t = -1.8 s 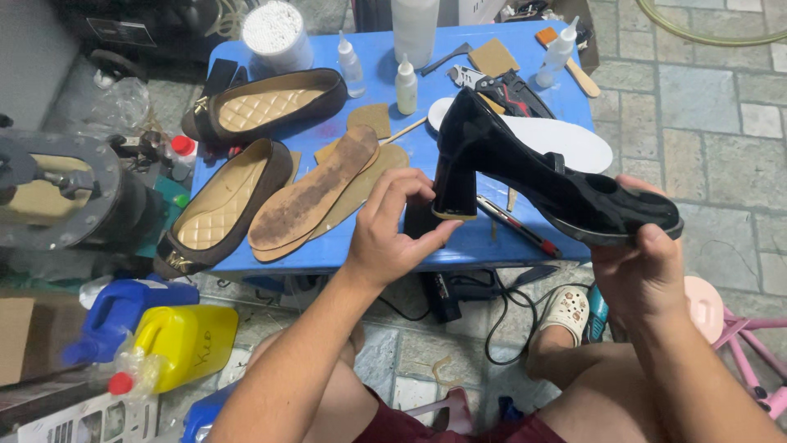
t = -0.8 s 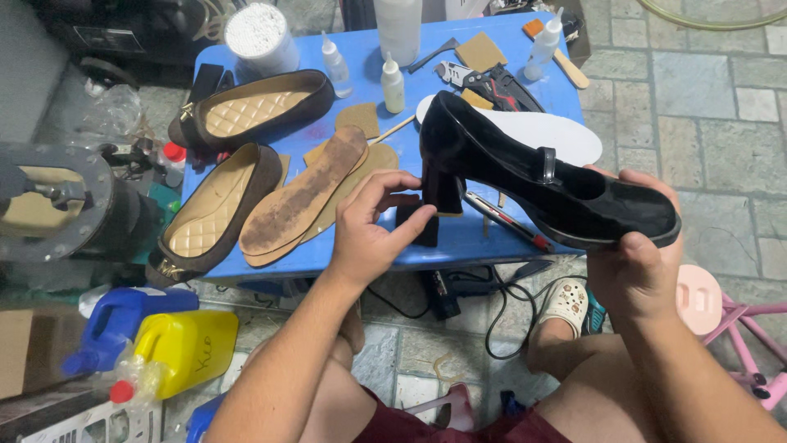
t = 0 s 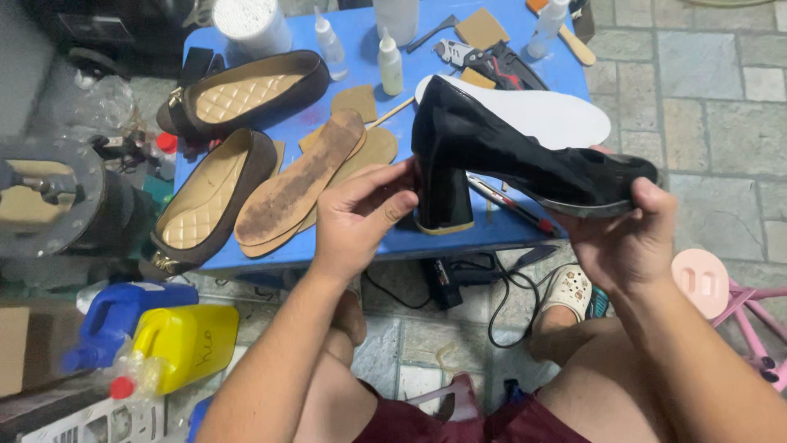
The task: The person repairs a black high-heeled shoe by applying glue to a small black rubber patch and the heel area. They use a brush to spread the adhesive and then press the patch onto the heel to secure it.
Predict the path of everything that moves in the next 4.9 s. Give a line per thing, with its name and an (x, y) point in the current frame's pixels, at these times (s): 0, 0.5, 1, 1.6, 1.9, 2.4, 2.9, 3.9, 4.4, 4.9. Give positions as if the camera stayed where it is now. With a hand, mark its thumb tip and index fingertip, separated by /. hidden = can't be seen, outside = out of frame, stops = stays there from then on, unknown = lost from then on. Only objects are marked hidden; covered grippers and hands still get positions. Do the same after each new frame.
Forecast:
black patent high-heeled shoe: (516, 158) (603, 183) (679, 158) (432, 140) (285, 130) (314, 141) (306, 138) (303, 147) stops
square black rubber patch: (428, 201) (428, 201) (428, 201) (428, 201) (428, 201) (428, 201) (428, 201) (424, 193) stops
left hand: (410, 201)/(406, 165) (502, 210)/(517, 185) (462, 170)/(474, 160) (379, 166)/(356, 127) (280, 165)/(255, 130) (288, 174)/(278, 163) (286, 182)/(281, 217) (442, 214)/(401, 161) (432, 209)/(396, 153) (436, 222)/(402, 154)
right hand: (640, 178)/(593, 150) (682, 157)/(629, 128) (757, 156)/(698, 122) (604, 188)/(581, 122) (509, 212)/(511, 183) (481, 219)/(481, 201) (514, 338)/(510, 307) (538, 329)/(530, 299) (513, 310)/(512, 285) (499, 292)/(505, 278)

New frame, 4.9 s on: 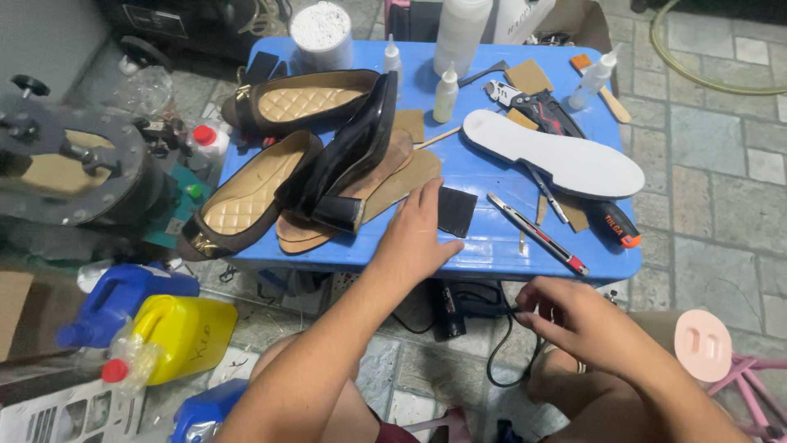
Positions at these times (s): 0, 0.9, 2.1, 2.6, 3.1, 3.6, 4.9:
square black rubber patch: (455, 212) (464, 243) (477, 226) stops
large translucent glue squeeze bottle: (461, 34) (461, 34) (484, 161) (480, 141) (487, 133) (494, 131) (494, 131)
flat black brush: (558, 113) (558, 113) (558, 113) (540, 125) (572, 111) (568, 126) (537, 260)
tan square pad: (528, 78) (528, 78) (528, 78) (528, 78) (536, 86) (539, 101) (554, 103)
left hand: (461, 245)/(437, 176) (452, 275)/(470, 206) (505, 209)/(467, 152) (494, 183)/(456, 133) (492, 182)/(454, 125) (533, 163)/(540, 134) (493, 239)/(490, 248)
right hand: (517, 321)/(522, 308) (510, 80)/(526, 46) (519, 192)/(521, 153) (557, 146)/(565, 139) (588, 133)/(580, 113) (568, 143)/(573, 121) (543, 260)/(539, 254)

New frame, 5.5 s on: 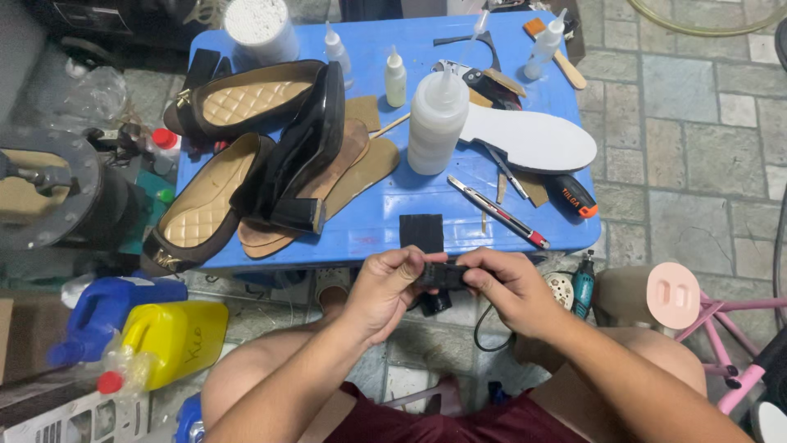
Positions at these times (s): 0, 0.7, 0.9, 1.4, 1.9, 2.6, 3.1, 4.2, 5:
square black rubber patch: (421, 233) (434, 236) (457, 255) (454, 257) (430, 228) (422, 228) stops
large translucent glue squeeze bottle: (437, 122) (437, 122) (437, 122) (437, 122) (437, 122) (437, 122) (449, 131) (483, 169) (511, 157)
flat black brush: (448, 276) (503, 202) (516, 231) (526, 233) (505, 203) (368, 240) (397, 211) (389, 223) (390, 224)
left hand: (423, 257)/(439, 264) (442, 267)/(421, 195) (464, 292)/(443, 219) (468, 296)/(443, 228) (405, 237)/(401, 222) (377, 231)/(398, 234) (421, 242)/(404, 193) (413, 266)/(408, 210) (413, 267)/(409, 212)
right hand: (465, 279)/(455, 279) (500, 215)/(496, 221) (467, 267)/(498, 249) (474, 266)/(506, 255) (469, 227)/(478, 207) (460, 208)/(455, 196) (487, 117)/(443, 116) (473, 196)/(519, 143) (502, 183)/(553, 134)

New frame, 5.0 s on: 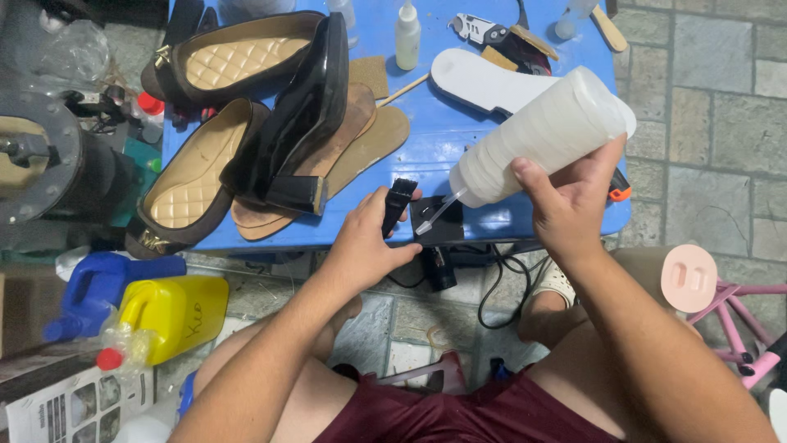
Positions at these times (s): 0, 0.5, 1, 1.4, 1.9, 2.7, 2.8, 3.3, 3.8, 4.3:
large translucent glue squeeze bottle: (536, 138) (538, 164) (511, 163) (534, 153) (539, 160) (533, 147) (521, 135) (469, 76) (461, 76) (455, 80)
flat black brush: (396, 207) (394, 212) (394, 215) (393, 215) (396, 215) (376, 215) (374, 224) (396, 248) (405, 230) (464, 254)
left hand: (418, 250)/(416, 192) (419, 250)/(417, 194) (415, 252)/(420, 196) (414, 253)/(419, 195) (417, 251)/(416, 190) (409, 228)/(400, 196) (402, 225)/(398, 221) (407, 233)/(413, 236) (400, 216)/(396, 213) (444, 237)/(442, 231)
right hand: (520, 165)/(582, 112) (525, 188)/(583, 135) (497, 186)/(550, 137) (521, 176)/(585, 128) (526, 183)/(588, 142) (562, 136)/(541, 122) (560, 123)/(519, 115) (499, 77)/(441, 77) (496, 86)/(419, 96) (470, 280)/(468, 233)

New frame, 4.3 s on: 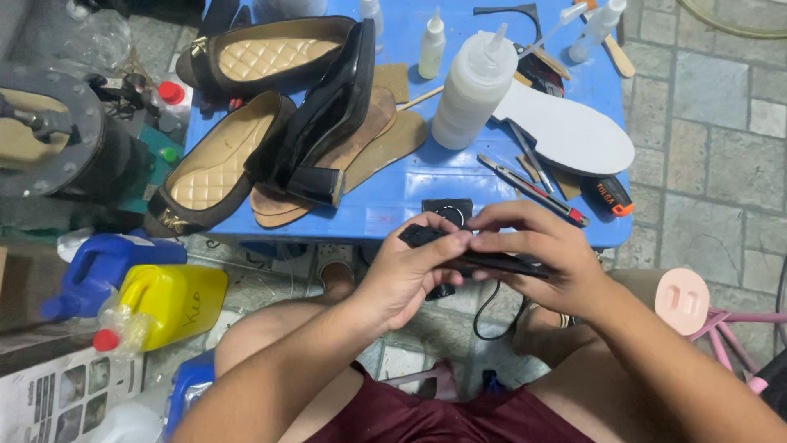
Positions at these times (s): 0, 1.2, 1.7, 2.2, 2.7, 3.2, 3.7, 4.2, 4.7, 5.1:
square black rubber patch: (446, 214) (446, 223) (448, 212) (450, 219) (442, 208) (435, 206) (455, 213) (470, 219) (454, 254) (449, 247)
flat black brush: (473, 253) (503, 203) (564, 193) (529, 215) (541, 217) (586, 215) (492, 249) (515, 244) (511, 239) (531, 237)
left hand: (454, 237)/(452, 232) (437, 255)/(431, 202) (450, 248)/(421, 200) (455, 254)/(422, 206) (456, 245)/(413, 204) (450, 239)/(402, 203) (471, 253)/(422, 210) (402, 226)/(435, 212) (391, 232)/(459, 225) (392, 243)/(448, 214)
right hand: (479, 278)/(480, 231) (507, 203)/(512, 196) (562, 198)/(574, 198) (546, 210)/(562, 217) (543, 216)/(557, 229) (572, 210)/(595, 207) (491, 238)/(478, 232) (501, 244)/(495, 239) (498, 254)/(486, 247) (540, 239)/(546, 220)

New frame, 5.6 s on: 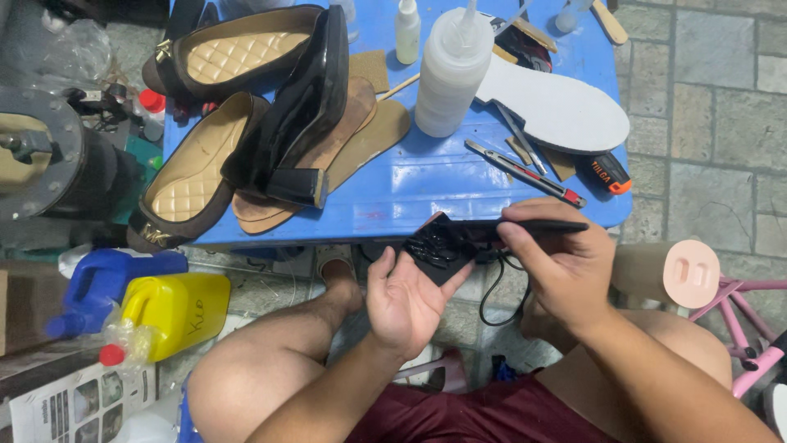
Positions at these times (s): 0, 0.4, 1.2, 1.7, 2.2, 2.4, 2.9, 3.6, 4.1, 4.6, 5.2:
square black rubber patch: (438, 249) (429, 238) (418, 233) (418, 232) (440, 245) (448, 254) (437, 246) (431, 245) (419, 242) (414, 238) (411, 229)
flat black brush: (507, 230) (501, 238) (521, 228) (495, 263) (510, 262) (520, 250) (493, 249) (528, 216) (503, 248) (502, 242) (525, 240)
left hand: (385, 247)/(439, 216) (368, 245)/(430, 205) (349, 251)/(407, 197) (362, 270)/(403, 197) (360, 253)/(429, 212) (372, 236)/(452, 221) (372, 244)/(443, 213) (373, 245)/(436, 214) (361, 252)/(420, 207) (357, 251)/(415, 202) (352, 251)/(410, 195)
right hand: (513, 227)/(521, 211) (501, 238)/(505, 225) (520, 228)/(529, 221) (451, 275)/(450, 261) (477, 266)/(480, 267) (491, 261)/(489, 261) (494, 245)/(484, 236) (532, 216)/(521, 205) (506, 244)/(493, 233) (511, 239)/(499, 226) (524, 239)/(519, 227)

